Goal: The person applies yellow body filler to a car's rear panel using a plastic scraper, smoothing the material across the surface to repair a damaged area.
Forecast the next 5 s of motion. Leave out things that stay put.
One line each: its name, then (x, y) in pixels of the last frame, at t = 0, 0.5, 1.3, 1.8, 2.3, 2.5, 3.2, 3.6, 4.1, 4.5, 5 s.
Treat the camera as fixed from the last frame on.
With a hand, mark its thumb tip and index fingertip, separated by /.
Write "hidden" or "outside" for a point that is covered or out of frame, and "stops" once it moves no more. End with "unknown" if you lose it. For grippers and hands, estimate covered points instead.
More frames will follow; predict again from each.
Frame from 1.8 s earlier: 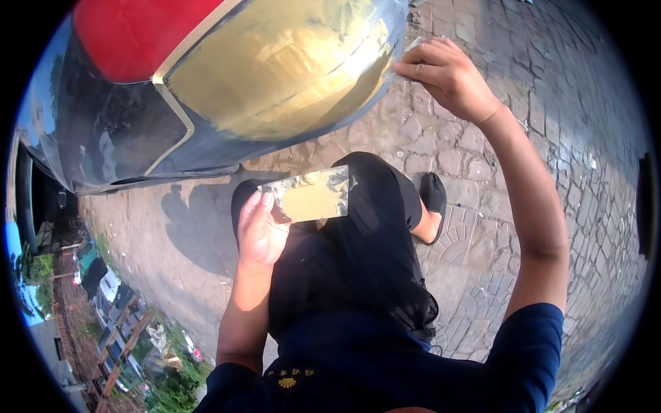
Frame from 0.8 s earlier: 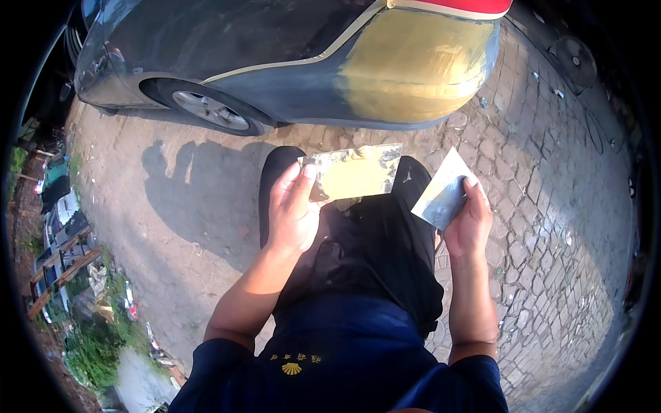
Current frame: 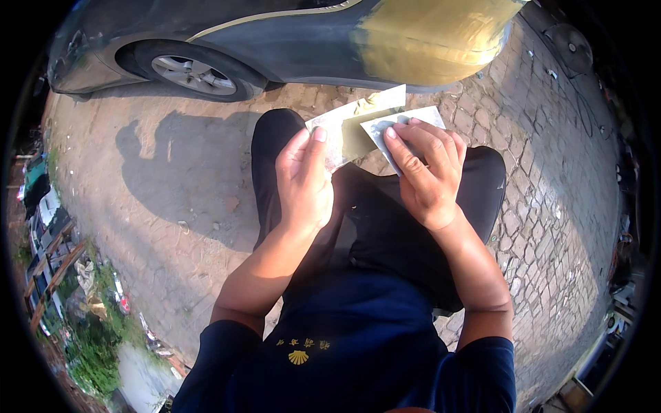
rectangular metal plate with yellow filler: (353, 124) (341, 140) (327, 117) stops
thin gray scraper: (403, 134) (368, 157) (365, 142) (421, 30) (397, 10) (405, 12) (427, 7) (413, 6) (448, 36) (439, 4) (422, 24)
left hand: (318, 133)/(336, 123) (313, 146)/(331, 142) (293, 121)/(311, 115) (297, 120)/(310, 117) (294, 121)/(310, 116) stops
right hand: (404, 157)/(390, 134) (373, 179)/(356, 157) (374, 164)/(356, 142) (416, 48)/(399, 24) (398, 34)/(380, 9) (403, 34)/(385, 10) (428, 31)/(404, 2) (422, 24)/outside (446, 55)/(429, 34) (443, 23)/outside (424, 28)/(411, 4)

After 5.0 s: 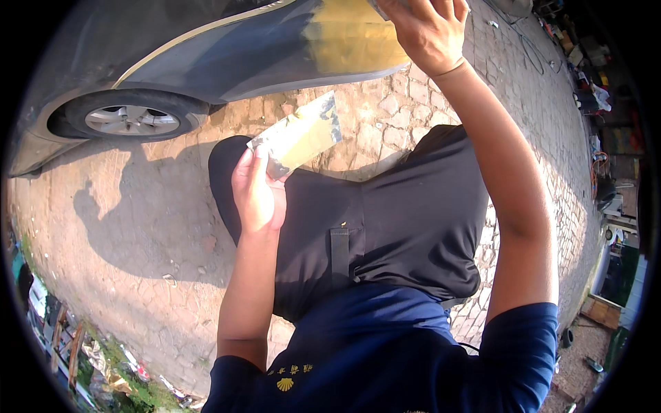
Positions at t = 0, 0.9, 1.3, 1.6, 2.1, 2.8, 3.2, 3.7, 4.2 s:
rectangular metal plate with yellow filler: (297, 136) (293, 137) (292, 138) (284, 137) (299, 137) (279, 145) (278, 146) (276, 142) (271, 141)
thin gray scraper: (387, 6) (340, 11) (359, 39) (362, 11) (359, 59) (342, 23) (360, 77) (358, 22) (364, 97)
left hand: (257, 148)/(270, 132) (254, 152)/(267, 137) (252, 156)/(266, 142) (247, 154)/(263, 138) (262, 149)/(280, 141) (238, 163)/(252, 147) (238, 166)/(251, 149) (238, 160)/(253, 142) (235, 160)/(243, 142)
right hand: (389, 10)/outside (340, 34)/(321, 6) (355, 54)/(338, 35) (364, 25)/(341, 5) (373, 71)/(355, 50) (341, 39)/(316, 22) (350, 91)/(339, 76) (357, 42)/(348, 18) (363, 92)/(362, 77)

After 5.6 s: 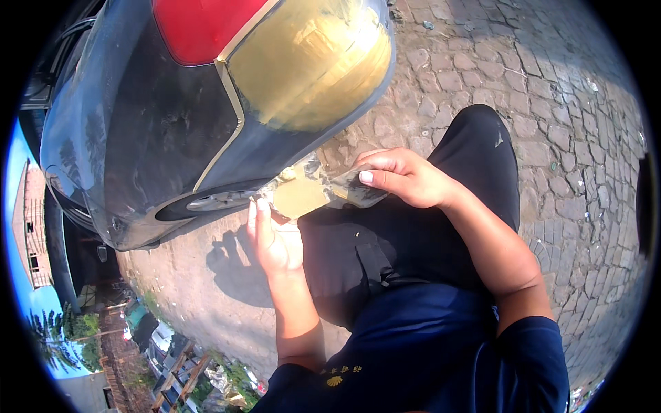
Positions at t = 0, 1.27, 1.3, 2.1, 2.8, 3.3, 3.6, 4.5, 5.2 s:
rectangular metal plate with yellow filler: (297, 190) (339, 138) (338, 139) (244, 213) (241, 243) (253, 234) (249, 237) (253, 233) (256, 233)
thin gray scraper: (355, 186) (378, 126) (375, 130) (343, 138) (283, 143) (341, 130) (316, 130) (318, 135) (346, 129)
left hand: (259, 202)/(266, 182) (314, 160)/(323, 142) (315, 161)/(323, 143) (221, 243)/(226, 229) (223, 271)/(226, 257) (231, 262)/(235, 248) (229, 264)/(233, 249) (232, 260)/(237, 245) (236, 260)/(238, 246)
right hand: (363, 178)/(351, 180) (376, 154)/(367, 131) (375, 157)/(364, 134) (347, 133)/(348, 123) (288, 136)/(290, 123) (349, 124)/(345, 117) (310, 122)/(307, 115) (316, 124)/(315, 117) (355, 125)/(350, 120)

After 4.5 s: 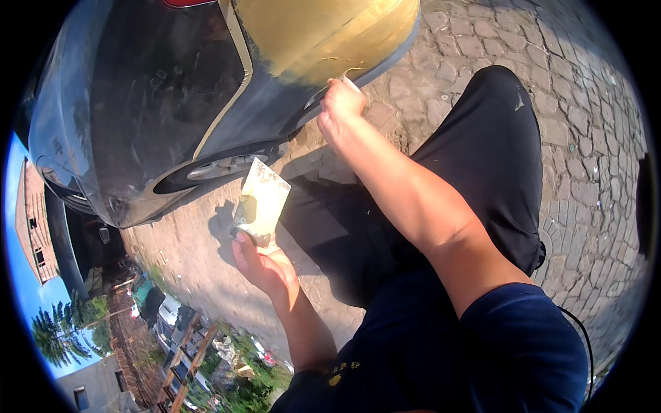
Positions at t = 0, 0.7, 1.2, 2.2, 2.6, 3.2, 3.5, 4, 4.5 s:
rectangular metal plate with yellow filler: (260, 202) (264, 202) (259, 203) (266, 192) (282, 211) (303, 161) (320, 145) (296, 174) (334, 183)
thin gray scraper: (333, 91) (362, 86) (305, 90) (336, 75) (312, 125) (406, 163) (418, 42) (327, 55) (337, 7)
left hand: (238, 236)/(242, 217) (242, 234)/(244, 217) (240, 235)/(241, 217) (240, 227)/(245, 211) (240, 236)/(245, 219) (262, 179)/(265, 151) (276, 169)/(286, 142) (257, 200)/(263, 183) (289, 196)/(298, 178)
right hand: (330, 78)/(329, 71) (372, 82)/(366, 77) (304, 78)/(300, 69) (345, 62)/(338, 56) (320, 112)/(316, 103) (431, 171)/(419, 163) (425, 36)/(416, 35) (344, 49)/(335, 45) outside

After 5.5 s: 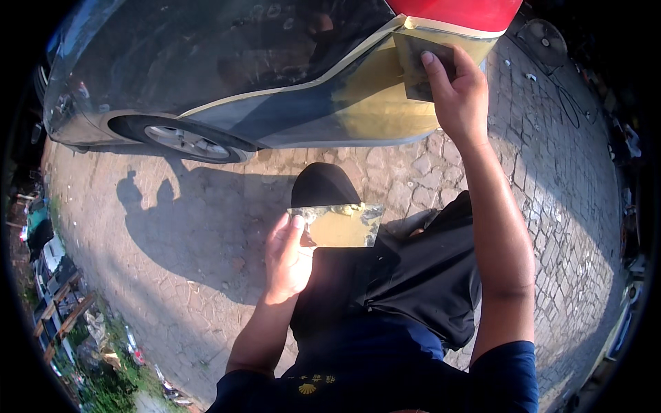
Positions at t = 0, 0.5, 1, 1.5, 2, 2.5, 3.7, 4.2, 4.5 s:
rectangular metal plate with yellow filler: (335, 226) (333, 225) (341, 223) (353, 218) (389, 222) (447, 236) (421, 178) (432, 171) (440, 183)
thin gray scraper: (424, 68) (411, 74) (416, 70) (400, 184) (470, 233) (504, 247) (495, 208) (481, 191) (481, 194)
left hand: (295, 219)/(311, 209) (296, 217)/(308, 210) (302, 216)/(313, 210) (304, 209)/(320, 204) (357, 204)/(370, 189) (435, 219)/(457, 213) (407, 174)/(404, 166) (411, 166)/(412, 158) (415, 188)/(421, 179)
right hand: (425, 54)/(429, 50) (413, 65)/(418, 59) (421, 61)/(424, 54) (416, 189)/(398, 181) (477, 247)/(462, 238) (521, 234)/(505, 240) (507, 200)/(496, 188) (491, 185)/(484, 175) (492, 195)/(489, 186)

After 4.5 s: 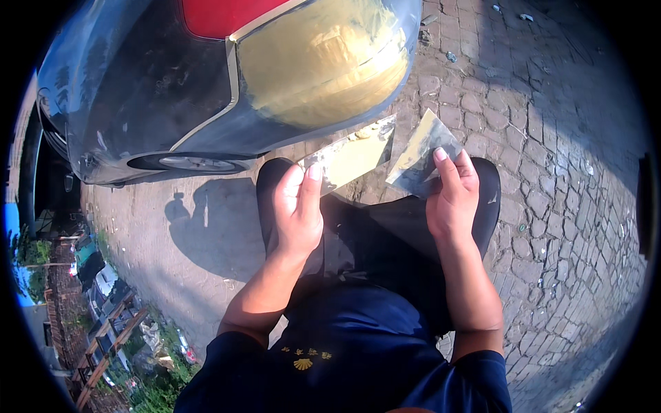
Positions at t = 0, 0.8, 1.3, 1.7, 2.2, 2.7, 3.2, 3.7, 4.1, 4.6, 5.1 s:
rectangular metal plate with yellow filler: (349, 156) (341, 230) (337, 250) (306, 226) (234, 245) (197, 232) (174, 227) (176, 230) (175, 228) (180, 221) (180, 220)
thin gray scraper: (423, 155) (433, 183) (430, 210) (422, 204) (269, 222) (215, 229) (254, 192) (271, 171) (267, 164) (230, 157) (227, 155)
left hand: (312, 168)/(329, 156) (302, 215)/(318, 213) (305, 235)/(314, 243) (272, 222)/(287, 223) (219, 258)/(231, 245) (189, 245)/(197, 233) (167, 242)/(169, 231) (169, 244)/(169, 236) (172, 242)/(171, 235) (171, 238)/(176, 230) (171, 237)/(175, 229)
right hand: (437, 153)/(433, 143) (457, 185)/(447, 166) (456, 210)/(440, 199) (441, 188)/(432, 184) (295, 230)/(260, 232) (232, 237)/(211, 236) (251, 180)/(253, 176) (270, 164)/(272, 158) (269, 157)/(272, 155) (233, 155)/(230, 152) (231, 154)/(229, 151)

